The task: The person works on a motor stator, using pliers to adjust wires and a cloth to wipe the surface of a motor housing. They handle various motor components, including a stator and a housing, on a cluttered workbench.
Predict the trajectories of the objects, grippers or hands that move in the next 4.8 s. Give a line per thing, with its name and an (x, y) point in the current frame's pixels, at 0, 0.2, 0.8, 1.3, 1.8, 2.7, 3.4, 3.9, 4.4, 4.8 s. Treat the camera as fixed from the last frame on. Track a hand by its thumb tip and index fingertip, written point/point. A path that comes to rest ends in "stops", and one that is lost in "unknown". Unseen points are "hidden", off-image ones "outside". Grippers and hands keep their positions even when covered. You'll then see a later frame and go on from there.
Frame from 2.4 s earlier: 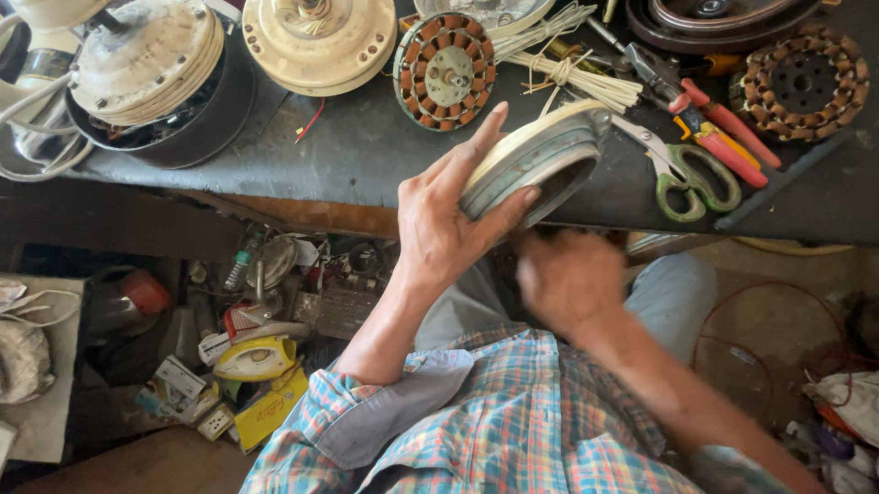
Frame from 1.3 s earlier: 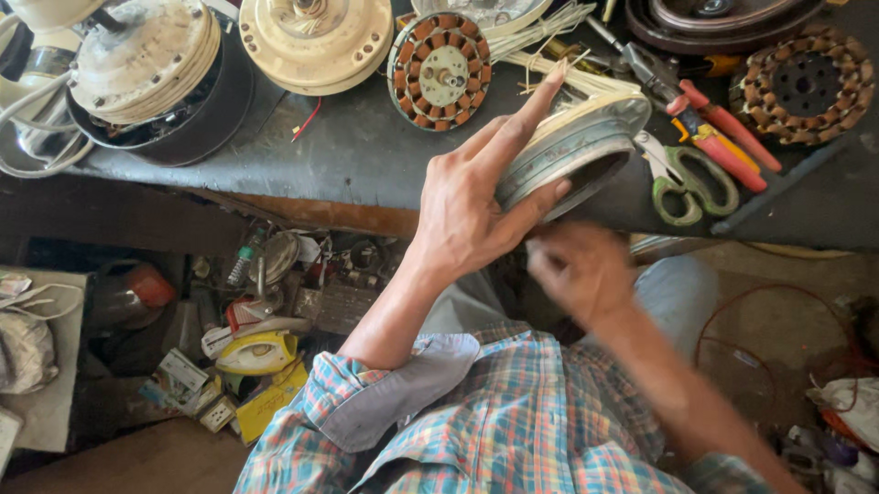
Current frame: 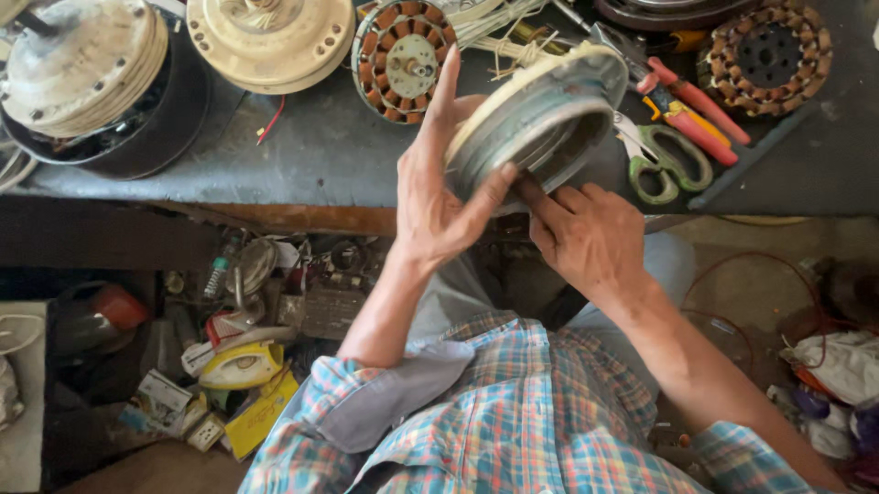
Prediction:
cream and blue fan motor housing: (536, 129) (526, 144) (527, 150) (526, 143) (503, 146) (545, 113) (536, 123) (537, 138) (539, 153) (541, 158)
small brown piece of sandpaper: (527, 185) (524, 192) (491, 256) (510, 238) (545, 206) (596, 213) (546, 167) (543, 182) (505, 242) hidden
left hand: (508, 169)/(443, 65) (521, 157)/(465, 38) (530, 180)/(499, 83) (526, 174)/(495, 91) (500, 161)/(471, 62) (532, 133)/(490, 45) (517, 157)/(484, 56) (511, 158)/(500, 97) (507, 189)/(494, 129) (512, 196)/(497, 141)
right hand: (533, 214)/(523, 182) (528, 217)/(518, 191) (489, 259)/(483, 254) (508, 245)/(510, 244) (557, 224)/(558, 175) (599, 197)/(601, 184) (557, 177)/(557, 157) (532, 212)/(514, 180) (507, 247)/(497, 223) (532, 244)/(540, 231)

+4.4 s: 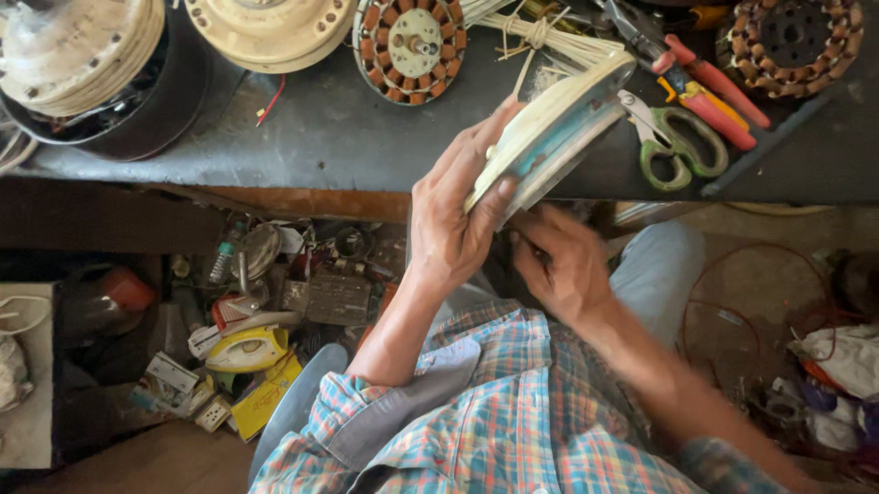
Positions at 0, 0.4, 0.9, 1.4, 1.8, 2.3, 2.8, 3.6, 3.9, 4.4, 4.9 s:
cream and blue fan motor housing: (552, 137) (554, 143) (551, 146) (538, 145) (537, 144) (534, 155) (528, 167) (477, 160) (509, 129) (530, 131) (533, 144)
small brown piece of sandpaper: (514, 231) hidden hidden hidden hidden hidden hidden (451, 228) (530, 165) (520, 189) (483, 223)
left hand: (518, 175)/(505, 112) (523, 183)/(508, 125) (515, 182)/(503, 125) (501, 183)/(491, 129) (495, 185)/(484, 121) (497, 196)/(489, 131) (486, 196)/(487, 101) (421, 184)/(423, 133) (444, 154)/(444, 115) (455, 158)/(466, 57) (495, 157)/(485, 94)
right hand: (515, 235)/(505, 211) (540, 233)/(548, 219) (509, 252)/(506, 238) (545, 217)/(533, 191) (503, 248)/(500, 223) (502, 241)/(500, 226) (524, 219)/(524, 210) (468, 249)/(461, 223) (545, 196)/(528, 158) (523, 206)/(527, 209) (490, 235)/(480, 216)

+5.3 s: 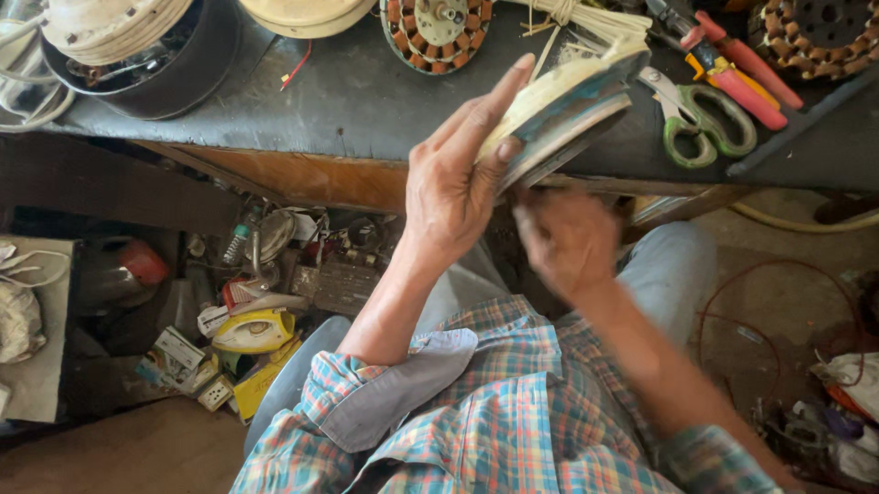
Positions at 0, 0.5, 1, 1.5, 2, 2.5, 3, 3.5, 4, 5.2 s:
cream and blue fan motor housing: (564, 119) (556, 121) (559, 124) (558, 124) (558, 121) (553, 122) (559, 125) (556, 122) (570, 131) (562, 94)
small brown piece of sandpaper: (521, 199) (498, 213) (532, 188) (535, 184) hidden hidden hidden hidden hidden (511, 174)
left hand: (515, 134)/(512, 71) (508, 140)/(509, 83) (510, 150)/(508, 95) (506, 148)/(501, 92) (500, 155)/(497, 101) (489, 156)/(488, 99) (499, 160)/(498, 104) (495, 156)/(494, 98) (531, 153)/(527, 97) (471, 98)/(478, 59)
right hand: (516, 204)/(520, 204) (503, 226)/(501, 207) (535, 211)/(530, 184) (539, 205)/(533, 176) (507, 233)/(503, 216) (516, 215)/(518, 190) (508, 233)/(501, 211) (511, 221)/(513, 201) (511, 220)/(511, 213) (526, 199)/(511, 168)

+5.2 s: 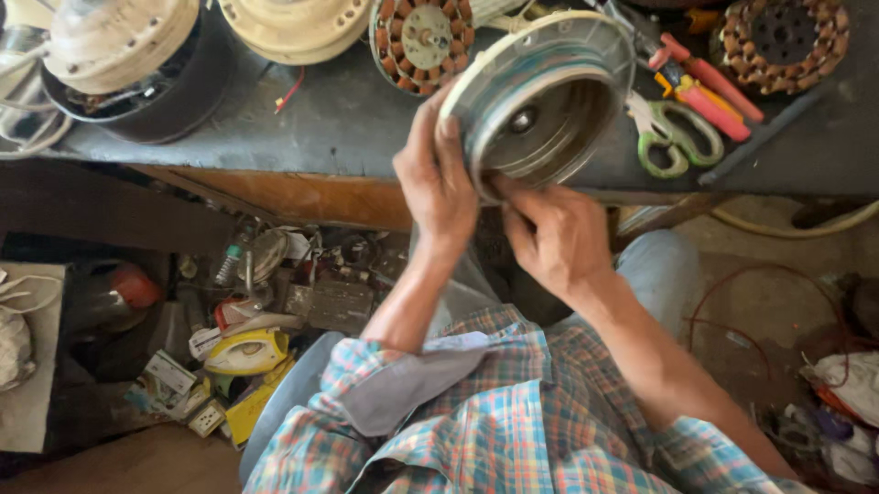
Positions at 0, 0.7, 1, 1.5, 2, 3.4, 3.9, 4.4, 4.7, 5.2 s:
cream and blue fan motor housing: (538, 107) (518, 145) (525, 150) (531, 142) (530, 145) (524, 158) (527, 163) (528, 161) (518, 164) (553, 115)
small brown piece of sandpaper: (494, 182) (523, 186) (512, 213) (500, 221) (486, 230) (487, 245) (500, 231) (513, 217) (521, 209) (559, 157)
left hand: (454, 112)/(459, 76) (491, 123)/(497, 84) (501, 150)/(503, 107) (509, 156)/(506, 108) (503, 158)/(503, 116) (494, 178)/(489, 136) (499, 182)/(494, 138) (499, 180)/(494, 137) (489, 180)/(481, 139) (495, 140)/(468, 72)
right hand: (509, 206)/(494, 176) (532, 207)/(519, 186) (510, 229)/(513, 221) (493, 229)/(498, 228) (486, 239)/(482, 217) (501, 260)/(486, 238) (499, 253)/(494, 238) (514, 238)/(505, 221) (529, 224)/(512, 202) (573, 178)/(546, 151)

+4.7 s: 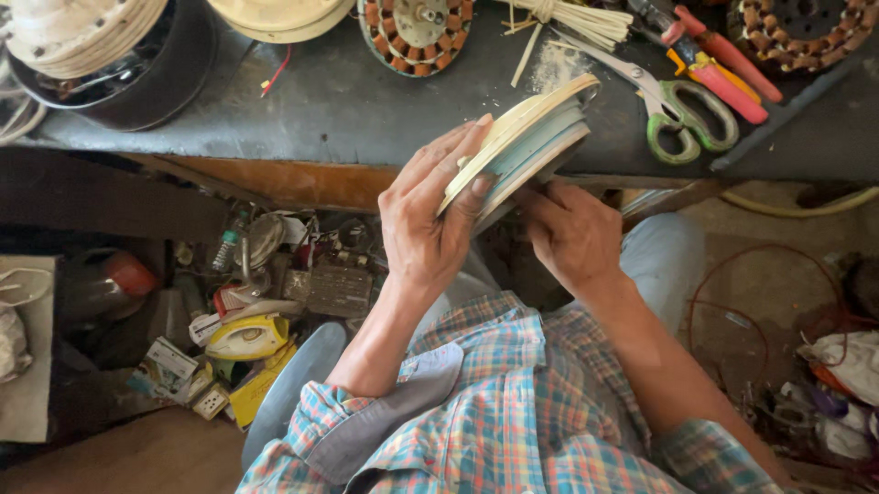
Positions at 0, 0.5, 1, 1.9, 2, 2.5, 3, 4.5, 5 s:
cream and blue fan motor housing: (521, 151) (560, 97) (547, 110) (552, 114) (547, 118) (557, 115) (562, 119) (556, 121) (552, 126)
small brown piece of sandpaper: (523, 196) (565, 140) (509, 209) (500, 216) (520, 205) hidden hidden hidden hidden
left hand: (488, 170)/(480, 123) (495, 125)/(464, 48) (507, 130)/(504, 65) (506, 139)/(510, 79) (501, 140)/(504, 79) (521, 147)/(521, 88) (526, 145)/(526, 90) (515, 145)/(519, 92) (496, 157)/(505, 96)
right hand: (532, 212)/(514, 189) (580, 163)/(551, 133) (513, 224)/(495, 200) (506, 228)/(489, 203) (525, 216)/(511, 198) (551, 199)/(550, 189) (548, 208)/(546, 195) (523, 222)/(532, 206) (505, 229)/(505, 222)

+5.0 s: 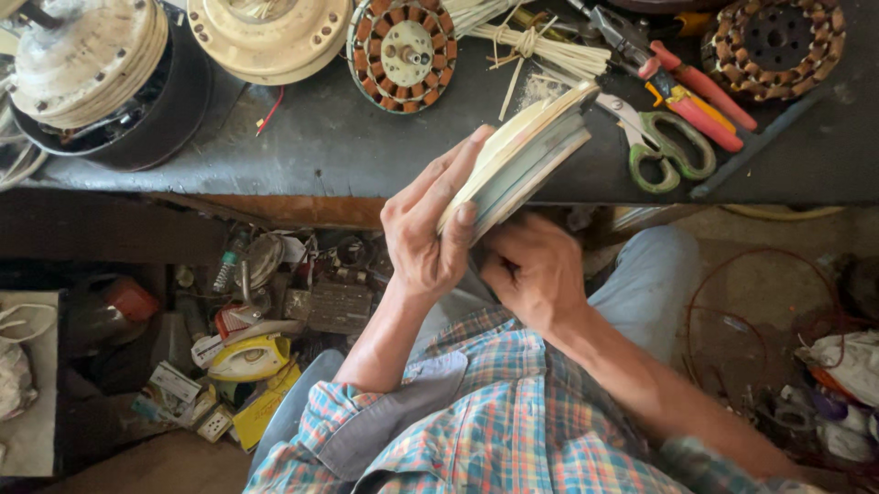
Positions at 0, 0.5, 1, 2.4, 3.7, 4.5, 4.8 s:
cream and blue fan motor housing: (521, 162) (514, 161) (523, 157) (526, 132) (536, 121) (531, 128) (518, 143)
small brown piece of sandpaper: hidden hidden hidden (533, 181) (538, 186) (532, 190) (613, 167)
left hand: (470, 194)/(476, 136) (466, 199)/(466, 138) (476, 195)/(476, 134) (500, 142)/(496, 86) (516, 133)/(515, 69) (507, 136)/(507, 68) (466, 136)/(461, 53)
right hand: (490, 253)/(488, 247) (501, 251)/(502, 239) (506, 252)/(506, 233) (523, 200)/(510, 193) (532, 212)/(519, 199) (526, 211)/(508, 195) (615, 179)/(610, 157)

